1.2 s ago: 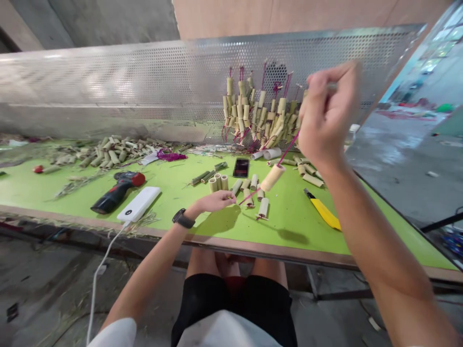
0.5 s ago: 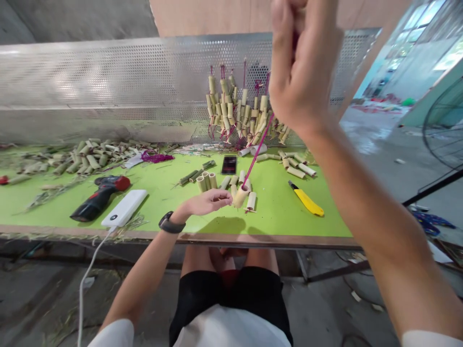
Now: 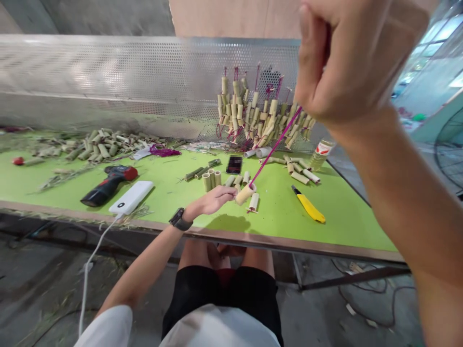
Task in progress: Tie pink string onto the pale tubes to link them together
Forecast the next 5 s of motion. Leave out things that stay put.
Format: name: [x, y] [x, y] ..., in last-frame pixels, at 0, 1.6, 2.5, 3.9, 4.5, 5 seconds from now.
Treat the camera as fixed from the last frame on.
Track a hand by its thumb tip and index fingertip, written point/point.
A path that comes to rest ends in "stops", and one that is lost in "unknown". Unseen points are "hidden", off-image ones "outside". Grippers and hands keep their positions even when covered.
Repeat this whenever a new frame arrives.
pale tube threaded on pink string: [245, 194] hidden [215, 207] [213, 210] [214, 206] [206, 201]
pink string: [276, 147] [241, 189] [239, 198] [224, 211] [225, 207] [216, 202]
right hand: outside/[274, 42] [248, 153]/[251, 159] [247, 175]/[248, 178] [217, 214]/[218, 211] [217, 210]/[223, 211] [211, 204]/[215, 200]

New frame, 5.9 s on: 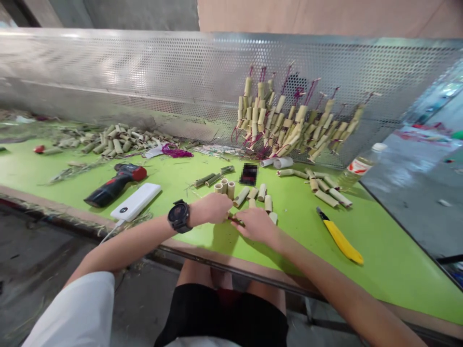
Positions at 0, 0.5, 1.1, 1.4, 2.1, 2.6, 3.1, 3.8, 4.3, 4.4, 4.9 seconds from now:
pale tube threaded on pink string: [216, 216] [216, 216] [200, 202] [197, 201] stops
pink string: [237, 221] [235, 220] [228, 210] [238, 213] [242, 222] [257, 231] [258, 229] [248, 214] [252, 213] [253, 213] [261, 220]
chain of three pale tubes: [268, 203] [268, 203] [268, 203] [268, 203] [268, 203] [271, 202] [274, 192] [283, 195] [282, 193] [284, 192] [293, 194]
chain of two pale tubes: [252, 199] [252, 199] [252, 199] [252, 199] [252, 199] [252, 199] [252, 199] [252, 199] [252, 199] [266, 204] [274, 216]
left hand: [223, 215]/[222, 216] [216, 221]/[218, 220] [200, 209]/[203, 207] [199, 209]/[201, 205] [212, 213]/[215, 206] [259, 232]/[258, 232] [259, 223]/[255, 225] [250, 206]/[247, 210] [248, 211]/[257, 203] [250, 211]/[259, 205] [259, 212]/[257, 218]
right hand: [234, 222]/[235, 226] [246, 220]/[245, 223] [246, 212]/[251, 221] [293, 195]/[297, 215] [284, 216]/[288, 223] [275, 218]/[277, 211] [290, 198]/[286, 187] [299, 200]/[297, 194] [284, 195]/[282, 188] [288, 194]/[286, 188] [269, 198]/[264, 191]

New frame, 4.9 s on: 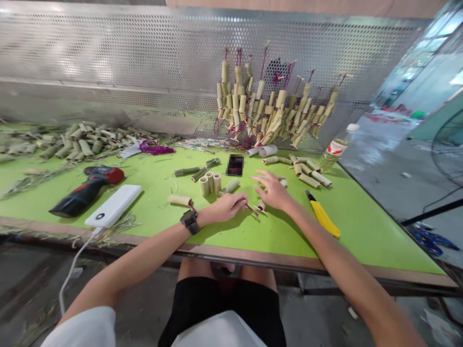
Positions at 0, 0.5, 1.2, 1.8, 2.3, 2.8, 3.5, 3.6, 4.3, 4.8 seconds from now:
pink string: [250, 208] [237, 194] [241, 195] [204, 211] [214, 211] [224, 210] stops
chain of three pale tubes: [279, 180] [283, 170] stops
chain of two pale tubes: [261, 203] [268, 172] [272, 174] stops
pale greenish tube: [231, 187] [231, 187] [257, 188] [258, 180] [250, 186] stops
left hand: [247, 201]/[245, 207] [245, 191]/[241, 195] [247, 197]/[238, 208] [254, 218]/[254, 220] [248, 204]/[257, 207] unknown
right hand: [255, 186]/[251, 180] [250, 187]/[241, 181] [244, 196]/[249, 201] [252, 190]/[254, 179] [264, 181]/[257, 181] [246, 202]/[241, 200] [246, 208]/[241, 204] [246, 209]/[242, 204] [248, 206]/[244, 202] [255, 191]/[251, 191]

